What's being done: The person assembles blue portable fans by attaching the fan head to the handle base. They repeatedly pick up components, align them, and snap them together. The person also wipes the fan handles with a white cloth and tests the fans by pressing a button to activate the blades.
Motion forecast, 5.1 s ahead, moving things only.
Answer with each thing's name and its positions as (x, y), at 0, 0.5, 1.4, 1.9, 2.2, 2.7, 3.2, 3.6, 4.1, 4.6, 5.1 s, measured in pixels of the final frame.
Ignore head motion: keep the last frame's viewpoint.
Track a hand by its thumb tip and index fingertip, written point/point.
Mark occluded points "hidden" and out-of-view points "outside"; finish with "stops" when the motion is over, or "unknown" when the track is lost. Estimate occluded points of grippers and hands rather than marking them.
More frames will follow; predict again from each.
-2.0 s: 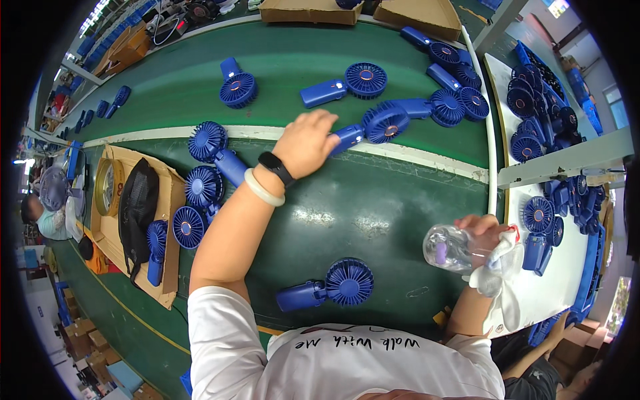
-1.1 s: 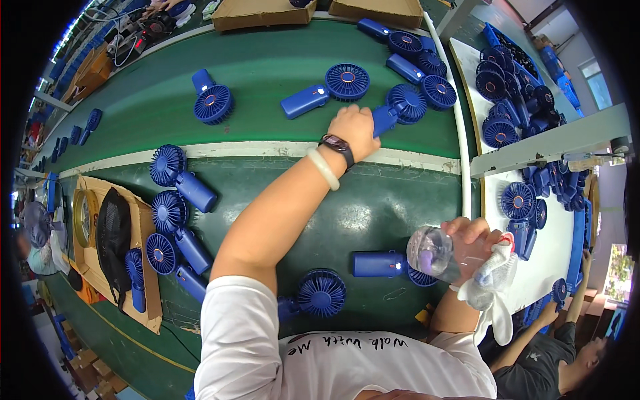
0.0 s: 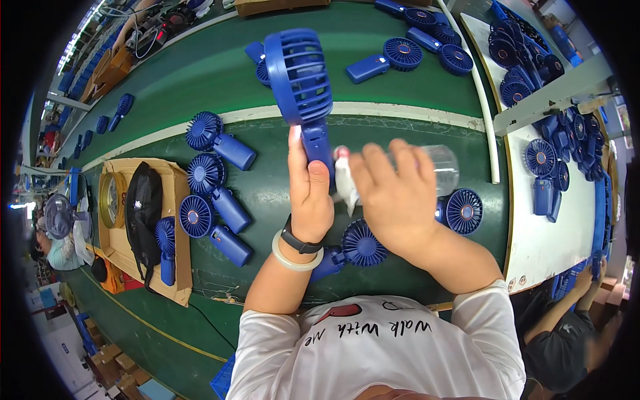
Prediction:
clear plastic bottle with white cloth: (395, 172) (367, 200) (410, 190) (405, 200) (399, 203) (392, 160) (372, 170) (403, 155) (388, 193) (391, 127) (324, 149)
blue portable fan: (305, 105) (286, 123) (343, 231) stops
blue portable fan: (216, 139) (216, 139) (202, 135) (206, 113) (255, 123) (275, 130) (282, 129) (277, 130) (271, 136) (318, 187) (303, 216)
blue portable fan: (215, 187) (215, 187) (215, 187) (215, 187) (215, 187) (215, 187) (215, 187) (215, 187) (215, 187) (215, 187) (212, 171)
left hand: (319, 164)/(300, 124) (284, 165)/(305, 134) (253, 131)/(238, 136) (216, 128)/(195, 126) (315, 161)/(299, 121) (289, 189)/(293, 136) (259, 164)/(305, 133) (293, 180)/(287, 144) (241, 164)/(289, 138) (334, 216)/(324, 198) (248, 187)/(216, 178)
right hand: (364, 178)/(362, 160) (372, 205)/(373, 178) (397, 209)/(406, 163) (390, 218)/(399, 169) (388, 216)/(396, 175) (346, 158)/(352, 156) (365, 181)/(374, 160) (340, 159)/(342, 147) (374, 208)/(384, 166) (371, 145)/(389, 100) (311, 163)/(313, 117)

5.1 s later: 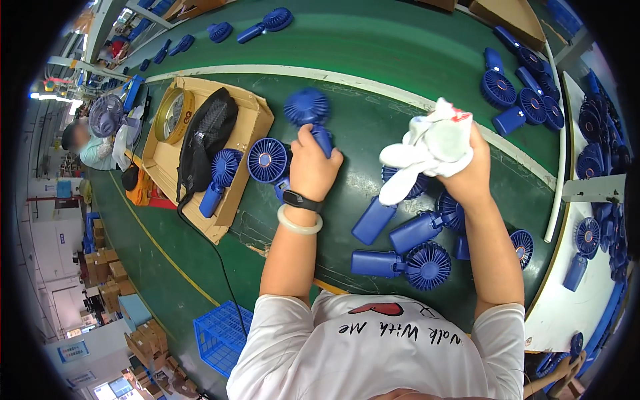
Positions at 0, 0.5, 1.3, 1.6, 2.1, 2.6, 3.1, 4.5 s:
clear plastic bottle with white cloth: (435, 146) (462, 165) (443, 194) (449, 198) (448, 200) (453, 203) (447, 206) (383, 163)
blue portable fan: (311, 120) (342, 113) (349, 122) (337, 123) (335, 118) (344, 167) stops
blue portable fan: (272, 169) (272, 169) (272, 169) (272, 169) (272, 169) (272, 169) (293, 164) (305, 146)
left hand: (333, 150)/(304, 129) (320, 143)/(352, 124) (316, 153)/(358, 127) (319, 152)/(358, 133) (314, 149)/(345, 126) (337, 196)/(339, 189) (295, 194)/(293, 177) (319, 196)/(300, 153)
right hand: (419, 153)/(435, 112) (445, 180)/(461, 142) (424, 208)/(440, 166) (428, 216)/(445, 170) (428, 219)/(444, 172) (440, 222)/(453, 168) (431, 214)/(444, 173) (367, 168)/(342, 142)

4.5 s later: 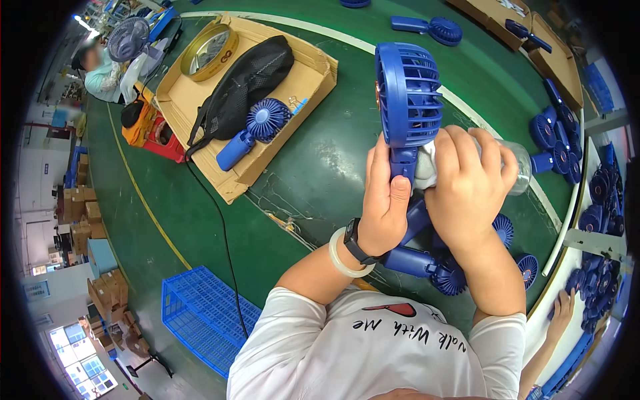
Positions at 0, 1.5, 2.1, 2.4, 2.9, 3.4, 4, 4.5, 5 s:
clear plastic bottle with white cloth: (472, 166) (341, 104) stops
blue portable fan: (406, 122) (498, 109) (533, 121) (524, 131) (521, 137) (516, 139) (517, 141) (517, 143) (512, 137)
blue portable fan: (553, 160) (553, 160) (553, 160) (556, 160) (575, 195) (551, 177) stops
left hand: (405, 178)/(386, 127) (458, 138)/(471, 124) (499, 123)/(527, 148) (496, 127)/(522, 141) (515, 166)/(507, 144) (509, 168)/(505, 148) (507, 168)/(506, 149) (509, 171)/(506, 150) (504, 164)/(503, 146)
right hand: (449, 165)/(442, 133) (469, 162)/(502, 128) (533, 158)/(539, 155) (529, 164)/(539, 164) (571, 230)/(565, 197) (556, 202)/(538, 180) (556, 202)/(536, 179) (557, 203)/(538, 178) (547, 200)/(534, 179)

